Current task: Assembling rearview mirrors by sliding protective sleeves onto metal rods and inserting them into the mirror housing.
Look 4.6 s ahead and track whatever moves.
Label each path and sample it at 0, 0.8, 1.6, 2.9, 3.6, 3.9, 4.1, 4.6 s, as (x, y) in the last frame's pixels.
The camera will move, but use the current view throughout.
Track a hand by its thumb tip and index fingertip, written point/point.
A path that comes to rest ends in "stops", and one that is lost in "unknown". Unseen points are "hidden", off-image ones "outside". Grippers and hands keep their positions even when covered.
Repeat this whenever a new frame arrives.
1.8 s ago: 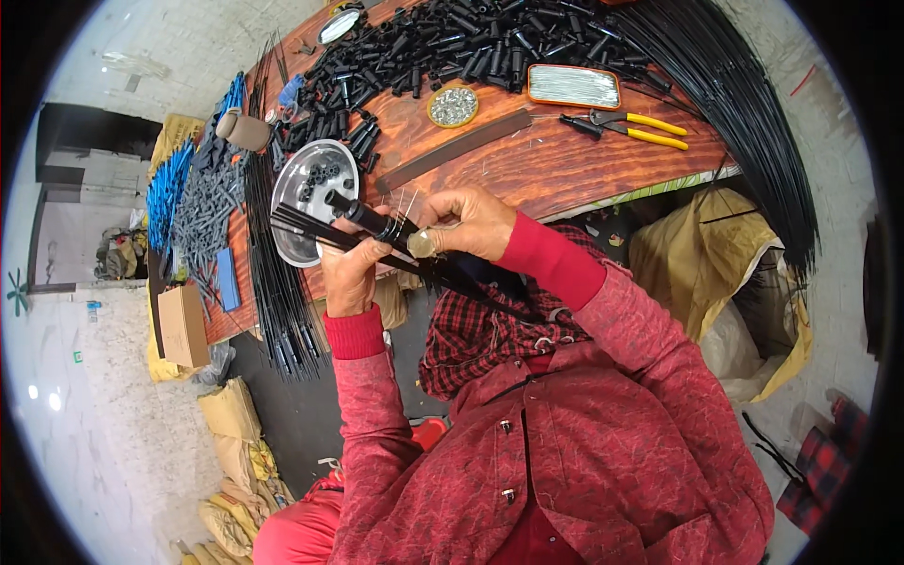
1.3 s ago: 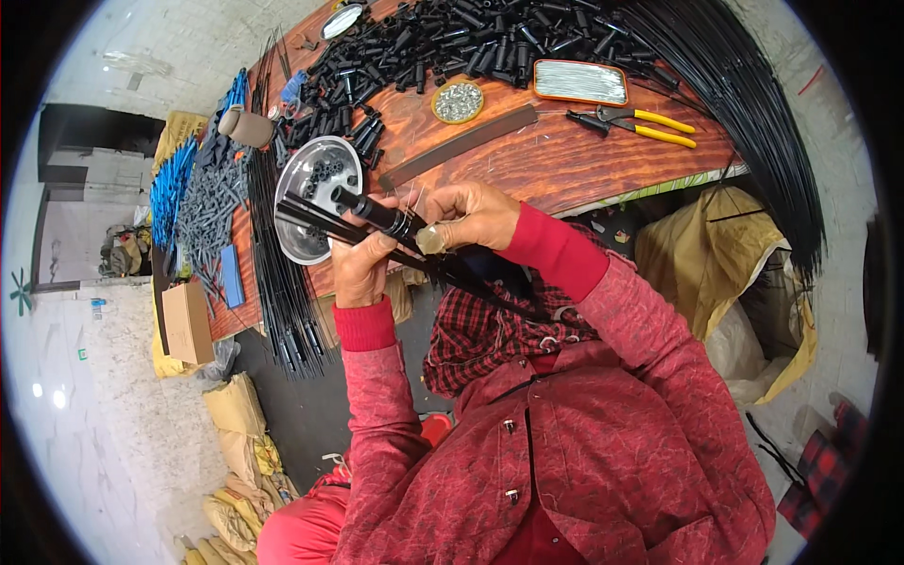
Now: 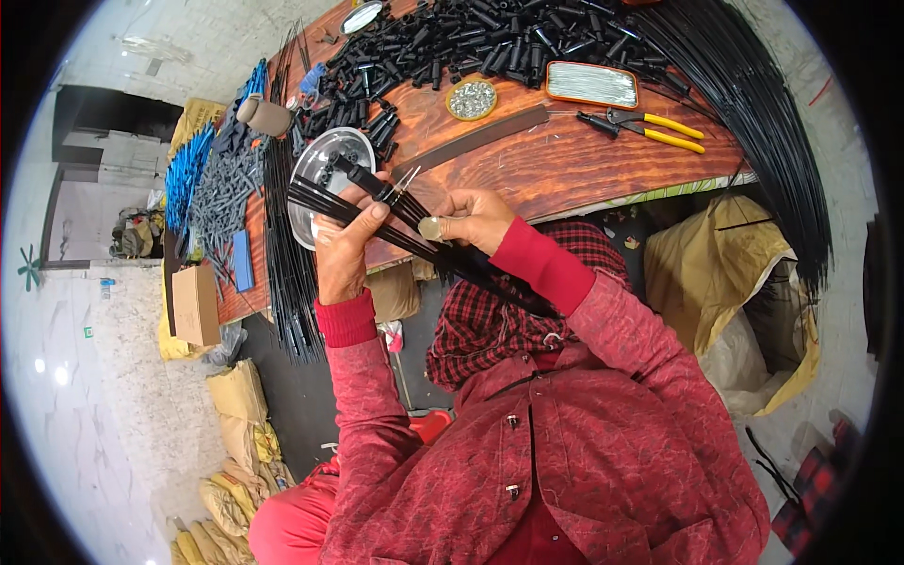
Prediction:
left hand: (386, 205)/(381, 177) (395, 204)/(385, 168) (404, 196)/(389, 172) (407, 212)/(392, 181) (398, 221)/(388, 190) stops

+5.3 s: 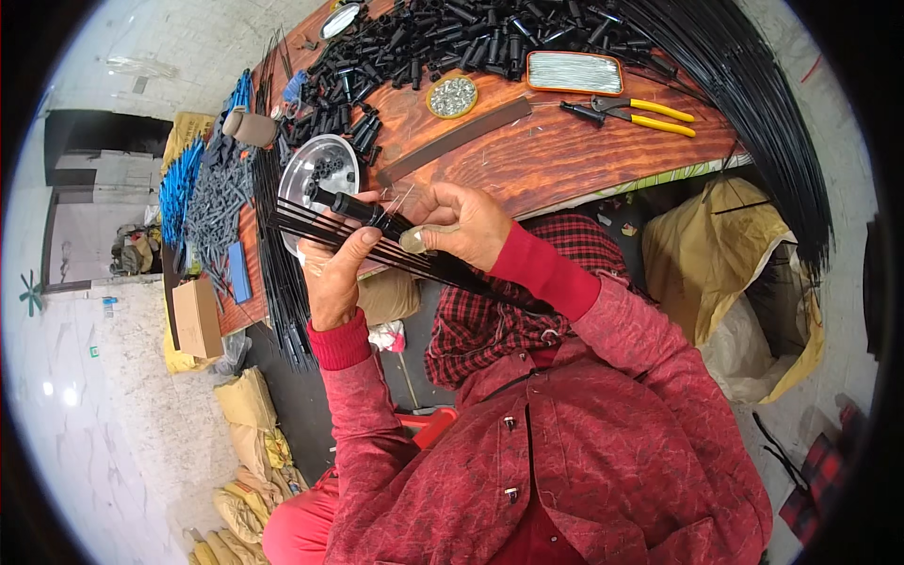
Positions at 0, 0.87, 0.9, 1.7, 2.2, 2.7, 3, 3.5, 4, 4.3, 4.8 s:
bundle of black rods with plastic sleeve and wire: (395, 242) (400, 235) (400, 237) (408, 223) (401, 234) (371, 269) (371, 268) (394, 240) (397, 234) stops
left hand: (378, 226)/(368, 195) (381, 212)/(367, 184) (381, 213)/(367, 184) (391, 190)/(377, 172) (381, 212)/(370, 184) (354, 263)/(342, 233) (357, 270)/(337, 236) (377, 226)/(367, 196) (381, 210)/(369, 185) stops
right hand: (415, 235)/(413, 222) (414, 227)/(423, 225) (414, 229)/(422, 227) (430, 205)/(438, 207) (425, 228)/(422, 217) (414, 255)/(393, 249) (400, 253)/(383, 248) (424, 197)/(418, 192) (420, 224)/(418, 205) (418, 216)/(421, 202) (417, 213)/(415, 208)

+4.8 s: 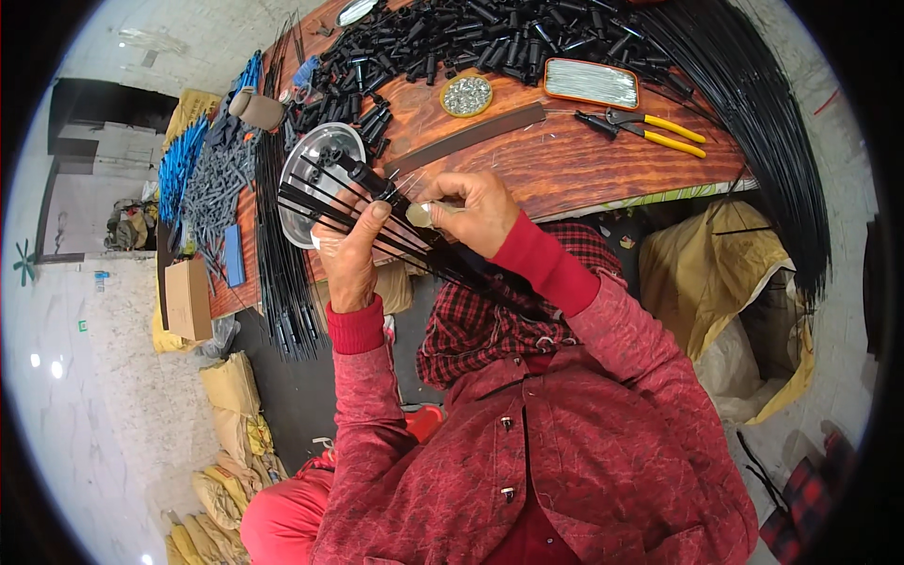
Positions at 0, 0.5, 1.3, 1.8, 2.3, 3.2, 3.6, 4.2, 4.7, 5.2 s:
left hand: (386, 202)/(373, 177) (380, 201)/(368, 175) (373, 210)/(371, 183) (366, 218)/(365, 191) (376, 199)/(368, 172) (385, 208)/(373, 177) (388, 205)/(375, 174) (390, 204)/(380, 172) (397, 202)/(385, 170) (403, 198)/(393, 165)
right hand: (422, 209)/(421, 204) (413, 209)/(417, 207) (414, 224)/(423, 217) (414, 225)/(420, 216) (418, 213)/(423, 206) (409, 215)/(411, 209) (415, 211)/(419, 205) (416, 213)/(418, 202) (423, 207)/(427, 197) (435, 202)/(433, 190)

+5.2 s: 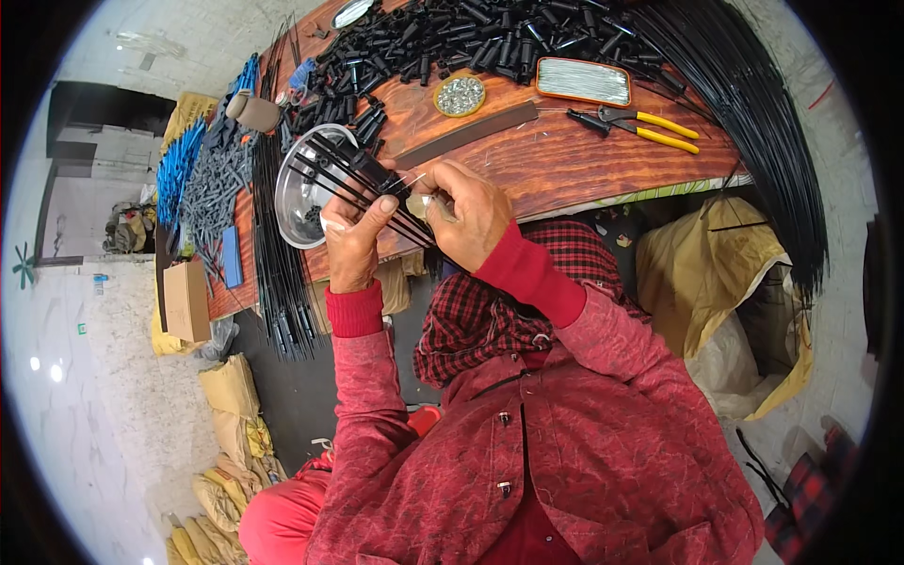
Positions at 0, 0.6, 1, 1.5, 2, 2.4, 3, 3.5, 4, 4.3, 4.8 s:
bundle of black rods with plastic sleeve and wire: (401, 219) (408, 225) (413, 226) (416, 227) (420, 221) (432, 227) (415, 225) (390, 228) (404, 229) stops
left hand: (397, 197)/(387, 165) (401, 208)/(385, 174) (407, 207)/(388, 170) (416, 201)/(394, 167) (421, 199)/(401, 166) (437, 216)/(415, 175) (420, 216)/(398, 174) (387, 214)/(355, 155) (403, 212)/(381, 163) (408, 218)/(384, 168) (411, 216)/(392, 173)
right hand: (429, 200)/(427, 189) (421, 205)/(426, 198) (426, 205)/(428, 197) (427, 202)/(436, 199) (433, 217)/(441, 197) (442, 224)/(444, 208) (431, 225)/(436, 214) (406, 227)/(417, 211) (424, 228)/(430, 211) (429, 227)/(432, 215) (433, 225)/(439, 216)

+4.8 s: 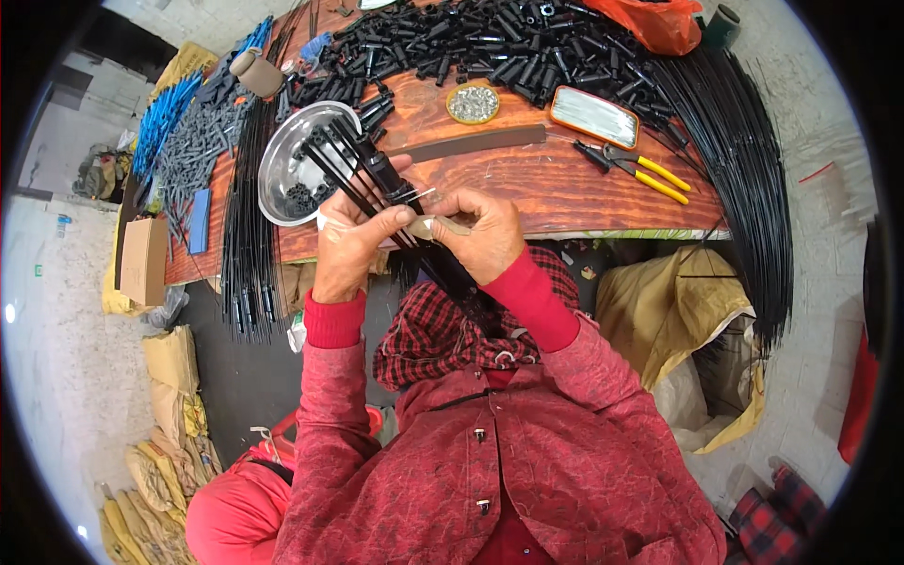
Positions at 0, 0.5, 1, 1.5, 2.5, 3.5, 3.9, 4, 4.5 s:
bundle of black rods with plastic sleeve and wire: (400, 226) (392, 221) (399, 210) (399, 208) (383, 230) (387, 222) (397, 217) (402, 217) (417, 219)
left hand: (413, 212)/(400, 164) (405, 212)/(392, 168) (409, 201)/(398, 162) (416, 201)/(403, 164) (398, 232)/(387, 185) (410, 224)/(396, 178) (414, 220)/(396, 182) (419, 221)/(401, 181) (439, 214)/(421, 174)
right hand: (428, 226)/(435, 218) (425, 236)/(429, 220) (435, 223)/(433, 203) (428, 223)/(435, 208) (443, 248)/(426, 225) (438, 242)/(415, 216) (445, 245)/(423, 214) (450, 246)/(429, 213) (479, 256)/(452, 226)

